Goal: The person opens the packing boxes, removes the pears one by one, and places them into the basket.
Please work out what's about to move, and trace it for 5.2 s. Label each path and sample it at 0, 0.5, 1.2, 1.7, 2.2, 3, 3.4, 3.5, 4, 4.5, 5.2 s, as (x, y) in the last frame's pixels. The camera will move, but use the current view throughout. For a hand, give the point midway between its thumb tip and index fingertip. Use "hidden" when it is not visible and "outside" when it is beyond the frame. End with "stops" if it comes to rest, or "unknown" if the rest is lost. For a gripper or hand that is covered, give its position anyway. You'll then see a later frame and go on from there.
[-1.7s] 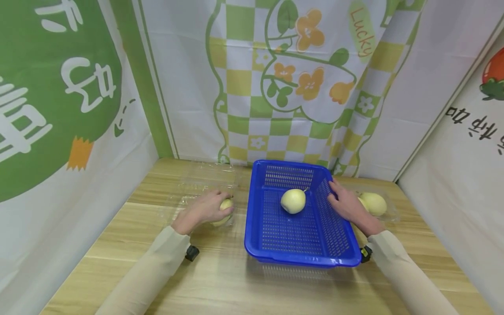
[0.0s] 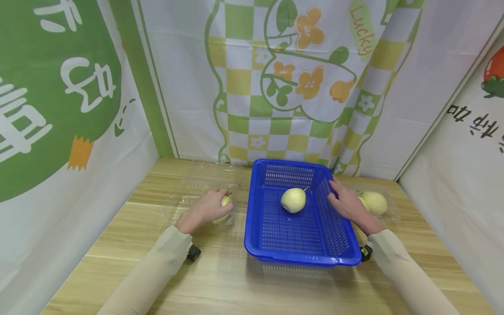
pale yellow pear: (220, 209) (221, 205) (227, 188) (233, 174) (244, 161) (261, 156) (266, 159) (267, 159) (272, 164) (275, 173) (278, 182)
left hand: (225, 198) (226, 193) (232, 183) (239, 169) (249, 157) (269, 147) (273, 150) (274, 150) (276, 154) (276, 164) (277, 174)

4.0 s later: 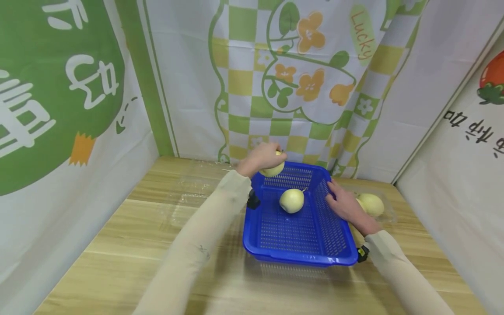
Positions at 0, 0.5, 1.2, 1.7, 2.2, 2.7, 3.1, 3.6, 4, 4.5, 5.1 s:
pale yellow pear: (272, 164) (274, 173) (277, 182) (277, 187) (276, 190) (276, 195) (276, 195) (274, 194) stops
left hand: (276, 154) (276, 164) (277, 174) (275, 180) (274, 185) (275, 188) (274, 188) (275, 185) (278, 182) (283, 177) (297, 173)
right hand: (319, 185) (319, 185) (319, 185) (319, 185) (319, 185) (319, 185) (319, 185) (319, 185) (319, 186) (319, 185) (329, 180)

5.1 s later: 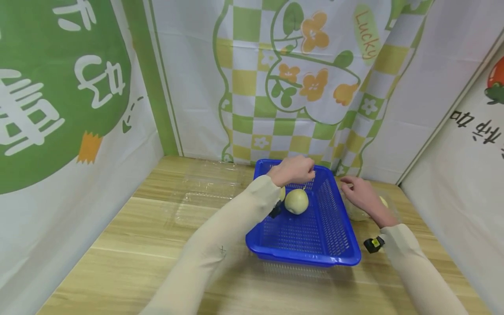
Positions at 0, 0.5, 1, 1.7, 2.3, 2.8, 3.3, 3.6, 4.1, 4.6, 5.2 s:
left hand: (300, 172) (314, 172) (328, 169) (357, 178) (371, 198) (385, 211) (382, 212) (381, 212) (372, 204) (379, 216) (381, 221)
right hand: (332, 180) (347, 179) (360, 179) (377, 185) (384, 195) (385, 201) (385, 203) (383, 207) (385, 209) (385, 211) (383, 213)

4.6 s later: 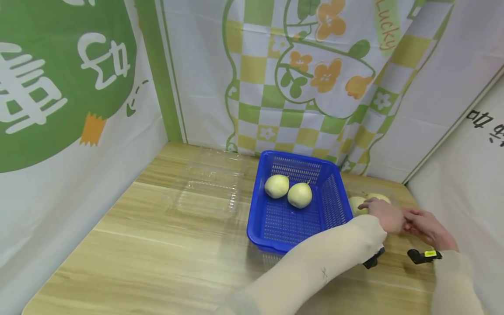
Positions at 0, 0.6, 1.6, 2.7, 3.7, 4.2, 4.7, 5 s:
clear plastic clamshell box: (375, 208) (375, 209) (375, 209) (374, 210) (378, 214) (384, 218) stops
left hand: (384, 215) (386, 221) (384, 217) (384, 217) (388, 210) (391, 203) stops
right hand: (390, 210) (388, 213) (389, 214) (394, 223) (396, 227) (393, 217) (385, 203) (381, 204)

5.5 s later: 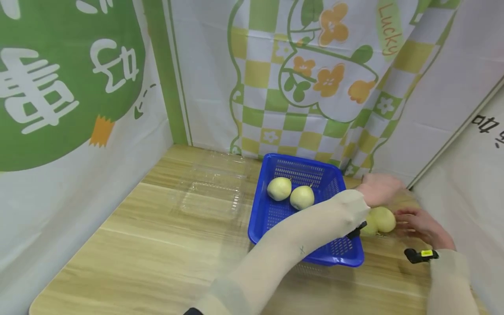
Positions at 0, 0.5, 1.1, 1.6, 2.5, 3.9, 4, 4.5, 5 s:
left hand: (382, 194) (371, 181) (359, 175) (340, 172) (315, 156) (263, 160) (261, 161) (257, 164) (259, 165)

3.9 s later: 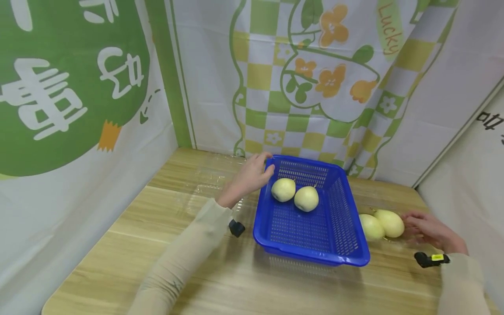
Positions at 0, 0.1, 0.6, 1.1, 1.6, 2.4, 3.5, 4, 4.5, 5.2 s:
left hand: (266, 161) (264, 162) (261, 165) (262, 166) (262, 170) stops
right hand: (391, 217) (390, 217) (390, 217) (390, 218) (389, 218) (396, 211) (377, 214) (373, 218) stops

